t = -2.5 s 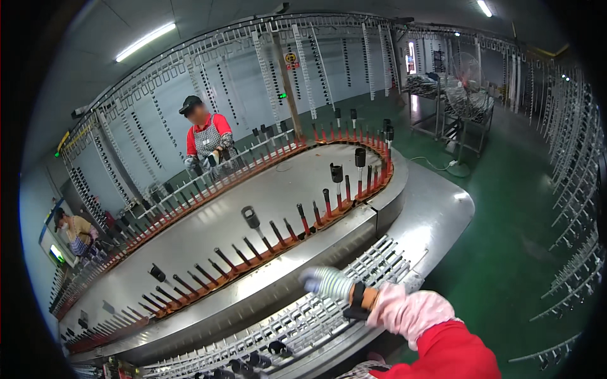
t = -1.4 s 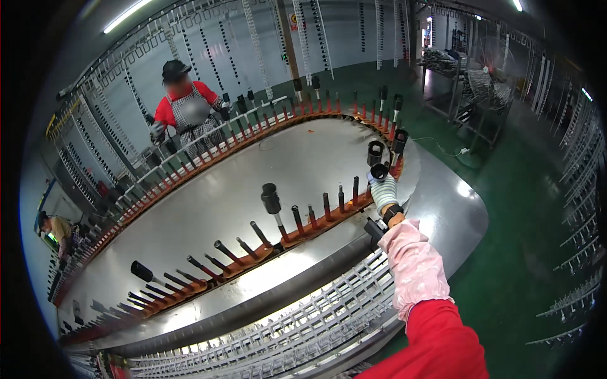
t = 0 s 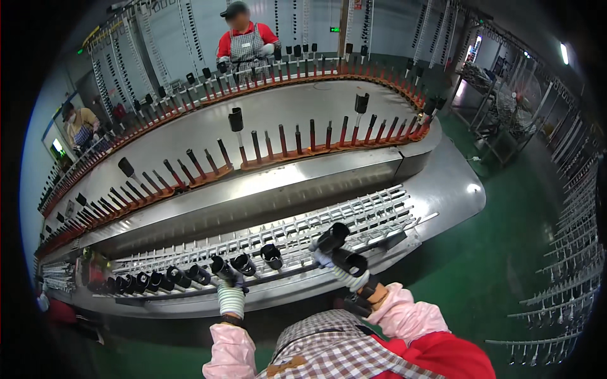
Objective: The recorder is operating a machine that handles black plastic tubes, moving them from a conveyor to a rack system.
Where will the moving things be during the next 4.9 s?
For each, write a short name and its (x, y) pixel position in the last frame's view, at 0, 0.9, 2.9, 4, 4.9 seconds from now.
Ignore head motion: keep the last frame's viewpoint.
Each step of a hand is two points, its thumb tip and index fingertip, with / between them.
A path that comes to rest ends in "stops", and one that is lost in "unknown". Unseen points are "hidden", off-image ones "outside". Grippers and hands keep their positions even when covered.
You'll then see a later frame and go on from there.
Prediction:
long metal peg rack: (249, 282) (255, 270) (258, 274) (243, 310) (253, 299)
black plastic tube: (350, 262) (331, 234) (340, 225) stops
black plastic tube: (333, 237) (313, 231) stops
black plastic tube: hidden hidden hidden (343, 112) (377, 126)
left hand: (240, 274)/(239, 275) (242, 268)/(240, 265) (236, 274)/(234, 274) (225, 305)/(225, 306) (228, 303)/(227, 303)
right hand: (326, 258)/(321, 251) (321, 245)/(318, 242) (342, 247)/(341, 242) (338, 132)/(346, 128) (366, 120)/(369, 117)

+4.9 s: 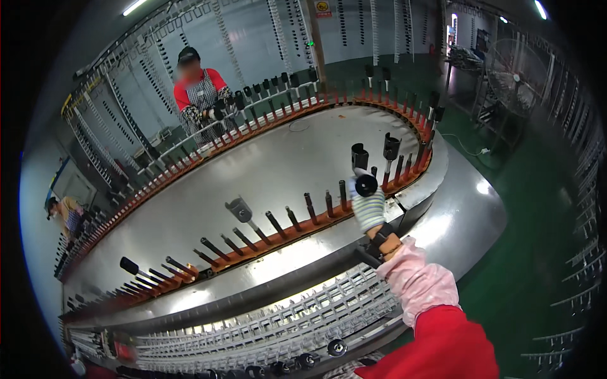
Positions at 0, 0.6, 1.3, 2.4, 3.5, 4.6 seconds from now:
long metal peg rack: (266, 374) (254, 370) (257, 350) (267, 370) (273, 378) (557, 315)
black plastic tube: (306, 361) (306, 361) (306, 361) (306, 361) (329, 362) hidden
black plastic tube: (280, 369) (280, 369) (280, 369) (280, 369) (300, 374) hidden
black plastic tube: (337, 348) (337, 348) (337, 348) (337, 348) (362, 345) hidden
black plastic tube: (366, 185) (419, 237) (405, 310) (405, 320) (411, 308) hidden
black plastic tube: (359, 156) (389, 208) (381, 342) (381, 342) (390, 332) hidden
black plastic tube: hidden hidden hidden (316, 173) (430, 292) hidden
left hand: outside/(243, 378) (230, 364)/(233, 361) (237, 349)/(238, 350) (246, 373)/(242, 370) (244, 378)/(237, 372) (560, 248)/(549, 236)
right hand: (351, 181)/(354, 174) (364, 237)/(360, 227) (383, 308)/(382, 296) (304, 199)/(308, 191) (418, 308)/(416, 302) (517, 319)/(530, 302)

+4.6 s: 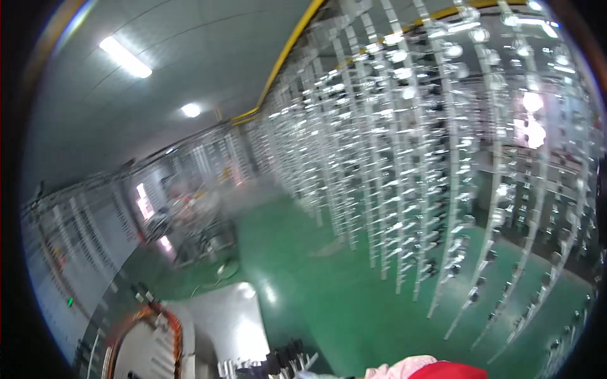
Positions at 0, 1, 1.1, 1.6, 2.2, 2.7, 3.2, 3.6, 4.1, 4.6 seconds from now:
long metal peg rack: (303, 368) (555, 159) (578, 166) hidden hidden hidden hidden hidden hidden hidden
right hand: outside/(293, 376) (498, 373)/(500, 361) (507, 376)/(509, 364) unknown

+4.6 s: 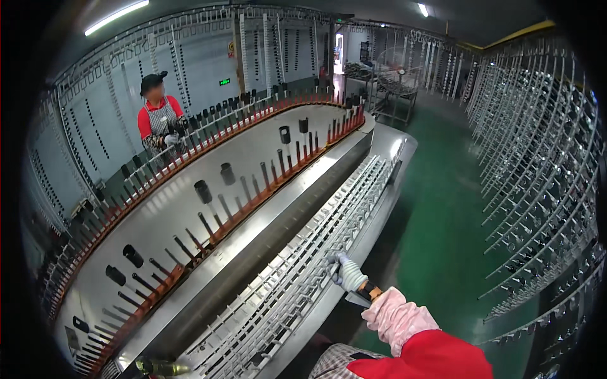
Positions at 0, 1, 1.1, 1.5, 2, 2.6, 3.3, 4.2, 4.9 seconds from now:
long metal peg rack: (327, 289) (308, 315) (339, 290) stops
black plastic tube: hidden (89, 301) (89, 301) (89, 301) hidden hidden outside outside hidden
black plastic tube: hidden (177, 225) (177, 225) (177, 225) (215, 208) (193, 218) (324, 374) (290, 336) (305, 331)
black plastic tube: hidden (149, 248) (149, 248) (149, 248) (149, 248) (151, 202) (290, 358) (268, 368) (268, 368)
black plastic tube: hidden hidden hidden hidden hidden hidden hidden (195, 201) (241, 177)
left hand: outside outside (132, 356)/(131, 354) (95, 324)/(95, 321) unknown
right hand: (338, 251)/(330, 259) (338, 269)/(339, 276) (299, 261)/(296, 259) (149, 282)/(153, 261) (181, 225)/(182, 221) (152, 251)/(152, 252) (288, 353)/(283, 361) (298, 344)/(290, 339) (245, 209)/(251, 200)

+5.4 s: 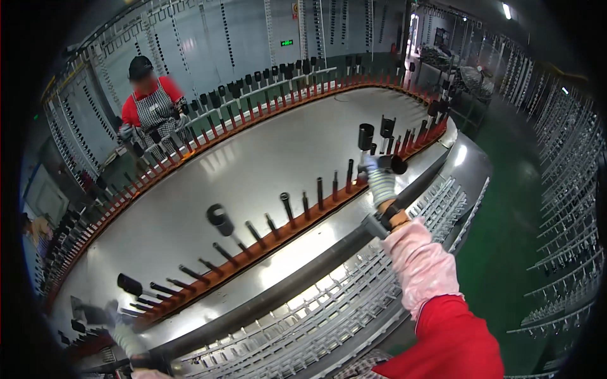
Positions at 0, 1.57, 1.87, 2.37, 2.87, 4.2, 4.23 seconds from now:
black plastic tube: (92, 315) (286, 365) (285, 359) outside stops
black plastic tube: (392, 165) (354, 360) (360, 312) (345, 315) hidden (424, 349) (424, 349)
black plastic tube: (366, 136) (356, 374) outside stops
black plastic tube: hidden hidden hidden hidden (285, 166) (367, 329) (368, 325)
left hand: (110, 304)/(117, 303) (300, 358)/(298, 358) (295, 350)/(293, 351) outside/(296, 377) (294, 188)/(279, 187) (362, 326)/(361, 323) (363, 322)/(363, 320)
right hand: (365, 156)/(366, 161) (335, 340)/(331, 340) (347, 312)/(344, 309) (341, 321)/(333, 311) (411, 230)/(400, 213) (395, 310)/(387, 303) (394, 307)/(387, 301)

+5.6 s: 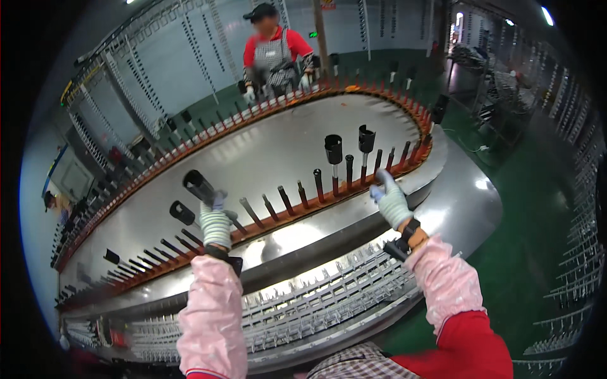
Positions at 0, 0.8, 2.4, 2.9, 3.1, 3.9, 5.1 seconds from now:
long metal peg rack: (280, 358) (280, 358) (281, 353) (277, 371) (282, 358) (283, 335) (271, 351)
black plastic tube: (198, 185) (254, 361) (265, 352) (253, 370) (260, 356) (247, 330) hidden
black plastic tube: (366, 138) (320, 328) hidden hidden hidden (285, 344) (285, 344)
black plastic tube: hidden hidden (374, 131) (413, 140) (434, 145) (367, 298) (326, 332)
black plastic tube: hidden hidden (418, 131) (403, 121) (419, 122) (325, 331) (325, 331)
left hand: (221, 190)/(221, 191) (273, 356)/(273, 350) (262, 350)/(260, 353) (240, 369)/(242, 366) (254, 360)/(252, 358) (268, 330)/(266, 328) (253, 355)/(252, 354)
right hand: (374, 190)/(380, 173) (305, 331)/(301, 322) (355, 147)/(357, 143) (393, 139)/(394, 141) (400, 145)/(394, 151) (348, 310)/(343, 297) (372, 149)/(373, 148)

